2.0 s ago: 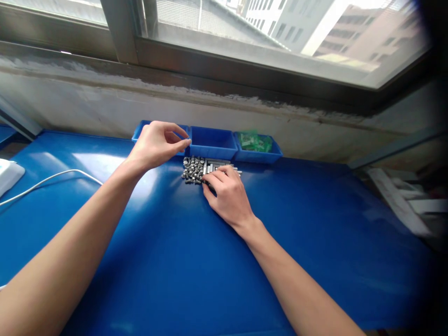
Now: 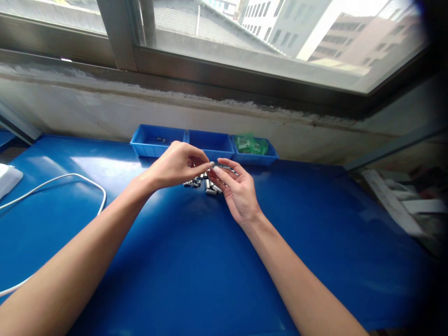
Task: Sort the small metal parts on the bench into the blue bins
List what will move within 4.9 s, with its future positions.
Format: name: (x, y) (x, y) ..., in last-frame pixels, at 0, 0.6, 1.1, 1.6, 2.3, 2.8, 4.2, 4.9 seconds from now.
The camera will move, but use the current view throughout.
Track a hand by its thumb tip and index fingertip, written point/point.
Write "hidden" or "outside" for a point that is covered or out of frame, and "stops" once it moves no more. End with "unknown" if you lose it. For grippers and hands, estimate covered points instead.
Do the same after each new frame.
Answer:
small silver socket: (212, 165) (170, 143) hidden hidden hidden hidden hidden hidden
small silver socket: hidden hidden (197, 183) (196, 183) (211, 172) (171, 142) hidden hidden
small silver socket: hidden hidden hidden hidden hidden hidden (190, 186) (209, 165)
left hand: (211, 166)/(208, 171) (172, 136)/(170, 142) (187, 148)/(185, 154) (189, 148)/(188, 153) (211, 174)/(211, 172) (175, 137)/(174, 138) (189, 149)/(187, 150) (203, 168)/(205, 163)
right hand: (215, 169)/(219, 161) (198, 188)/(193, 186) (202, 186)/(196, 185) (204, 187)/(194, 187) (214, 170)/(223, 172) (198, 189)/(194, 184) (194, 188)/(191, 185) (214, 167)/(213, 166)

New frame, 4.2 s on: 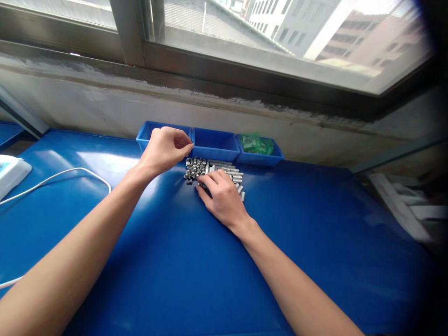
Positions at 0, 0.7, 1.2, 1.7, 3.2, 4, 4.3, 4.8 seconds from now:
small silver socket: (195, 184) (216, 163) (216, 166) hidden hidden hidden hidden hidden
small silver socket: hidden hidden hidden (190, 183) (205, 174) (206, 173) (206, 174) (174, 141)
left hand: (195, 147)/(193, 148) (209, 166)/(212, 161) (215, 169)/(216, 166) (187, 141)/(185, 136) (200, 155)/(201, 155) (201, 180)/(207, 173) (205, 181)/(205, 177) (181, 142)/(174, 137)
right hand: (199, 186)/(196, 183) (220, 166)/(219, 164) (220, 167)/(219, 167) (206, 191)/(201, 192) (210, 177)/(208, 178) (208, 175)/(216, 169) (209, 173)/(216, 169) (201, 188)/(194, 183)

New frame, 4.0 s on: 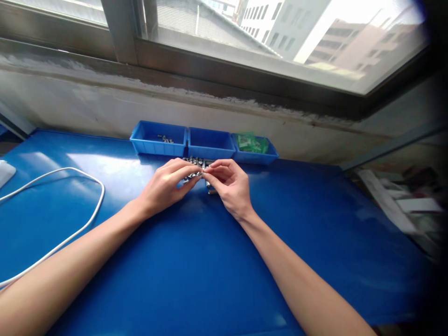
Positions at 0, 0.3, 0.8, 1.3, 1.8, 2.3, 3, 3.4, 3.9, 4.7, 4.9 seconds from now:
small silver socket: (202, 172) (202, 172) (169, 140) hidden hidden hidden hidden hidden hidden hidden hidden
small silver socket: hidden hidden hidden (190, 183) (198, 170) (198, 168) (195, 167) (179, 143) hidden hidden hidden
small silver socket: hidden hidden hidden hidden hidden hidden hidden hidden (190, 178) (202, 167) (198, 168)
left hand: (197, 179)/(203, 172) (201, 180)/(201, 176) (176, 141)/(169, 136) (184, 158)/(186, 152) (185, 164)/(189, 157) (195, 176)/(199, 165) (192, 172)/(196, 168) (177, 151)/(181, 144) (177, 153)/(181, 139) (193, 176)/(200, 167) (193, 177)/(201, 168)
right hand: (204, 174)/(212, 168) (205, 172)/(212, 168) (197, 188)/(190, 183) (195, 188)/(188, 189) (199, 173)/(198, 168) (201, 168)/(208, 159) (198, 169)/(201, 163) (200, 180)/(191, 171) (197, 183)/(190, 183) (205, 168)/(206, 167) (200, 171)/(202, 169)

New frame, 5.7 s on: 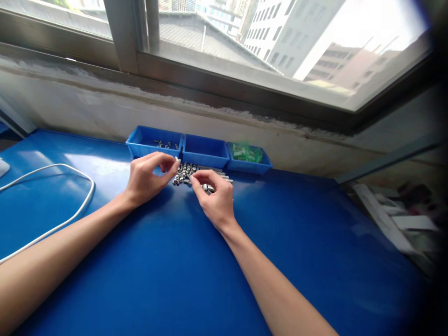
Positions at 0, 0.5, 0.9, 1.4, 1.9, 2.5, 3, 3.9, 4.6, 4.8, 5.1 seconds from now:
small silver socket: (176, 160) (168, 148) hidden hidden hidden hidden hidden hidden hidden hidden hidden
small silver socket: hidden hidden (184, 181) (192, 169) (183, 164) (163, 144) hidden hidden hidden hidden hidden
small silver socket: hidden hidden hidden hidden hidden (189, 188) (202, 169) (179, 157) (163, 145) (166, 147) (167, 148)
left hand: (178, 164)/(175, 167) (172, 152)/(171, 155) (178, 160)/(176, 161) (188, 180)/(191, 169) (181, 167)/(181, 165) (165, 147)/(166, 151) (185, 179)/(191, 170) (179, 163)/(177, 165) (167, 146)/(169, 155) (169, 149)/(170, 159) (170, 150)/(171, 160)
right hand: (193, 179)/(192, 179) (188, 189)/(179, 185) (191, 186)/(180, 183) (198, 171)/(206, 166) (195, 170)/(198, 168) (192, 191)/(188, 192) (202, 171)/(208, 167) (196, 171)/(194, 172) (178, 188)/(174, 179) (174, 189)/(171, 184) (183, 189)/(174, 190)

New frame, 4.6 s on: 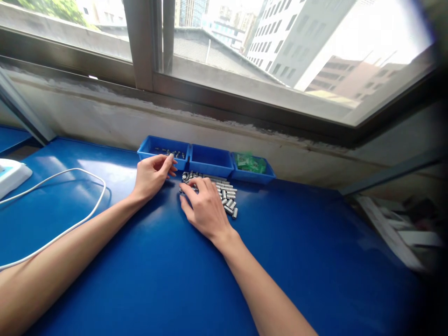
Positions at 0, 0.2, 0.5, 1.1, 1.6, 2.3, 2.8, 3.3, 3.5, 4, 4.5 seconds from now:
small silver socket: hidden (177, 194) (182, 192) (209, 180) (201, 180) (171, 151) hidden hidden hidden hidden hidden
small silver socket: hidden hidden hidden (195, 203) (195, 203) (195, 203) (191, 199) (193, 195) (194, 194) (194, 194) (198, 186)
left hand: (175, 157)/(177, 165) (178, 159)/(178, 168) (179, 160)/(179, 169) (189, 183)/(193, 177) (192, 190)/(198, 178) (174, 153)/(173, 155) (175, 156)/(175, 152) (183, 174)/(189, 167) (181, 173)/(188, 167) (181, 175)/(190, 166) (182, 177)/(191, 168)
right hand: (184, 197)/(180, 187) (181, 197)/(178, 193) (189, 197)/(180, 198) (210, 177)/(204, 182) (203, 182)/(206, 180) (191, 209)/(191, 202) (194, 203)/(188, 199) (195, 196)/(194, 195) (195, 196)/(194, 197) (196, 197)/(194, 198) (201, 188)/(198, 182)

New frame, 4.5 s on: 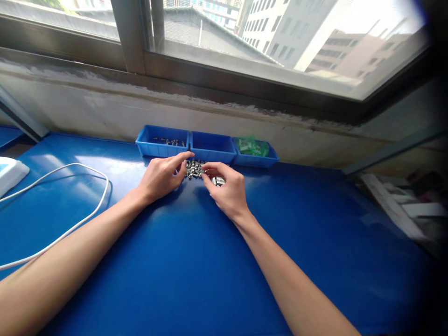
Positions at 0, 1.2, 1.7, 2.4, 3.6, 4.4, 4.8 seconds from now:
small silver socket: (202, 172) (199, 166) (169, 141) hidden hidden hidden hidden
small silver socket: hidden hidden (197, 176) (209, 164) (175, 142) hidden hidden
small silver socket: hidden hidden hidden hidden hidden (195, 176) (200, 168)
left hand: (185, 164)/(193, 155) (195, 173)/(197, 168) (172, 142)/(170, 144) (188, 161)/(190, 157) (178, 145)/(176, 152) (184, 151)/(183, 152) (188, 157)/(188, 154)
right hand: (206, 174)/(202, 169) (199, 166)/(206, 166) (201, 179)/(196, 176) (209, 163)/(210, 166) (201, 178)/(196, 174) (198, 179)/(194, 180) (202, 168)/(203, 166)

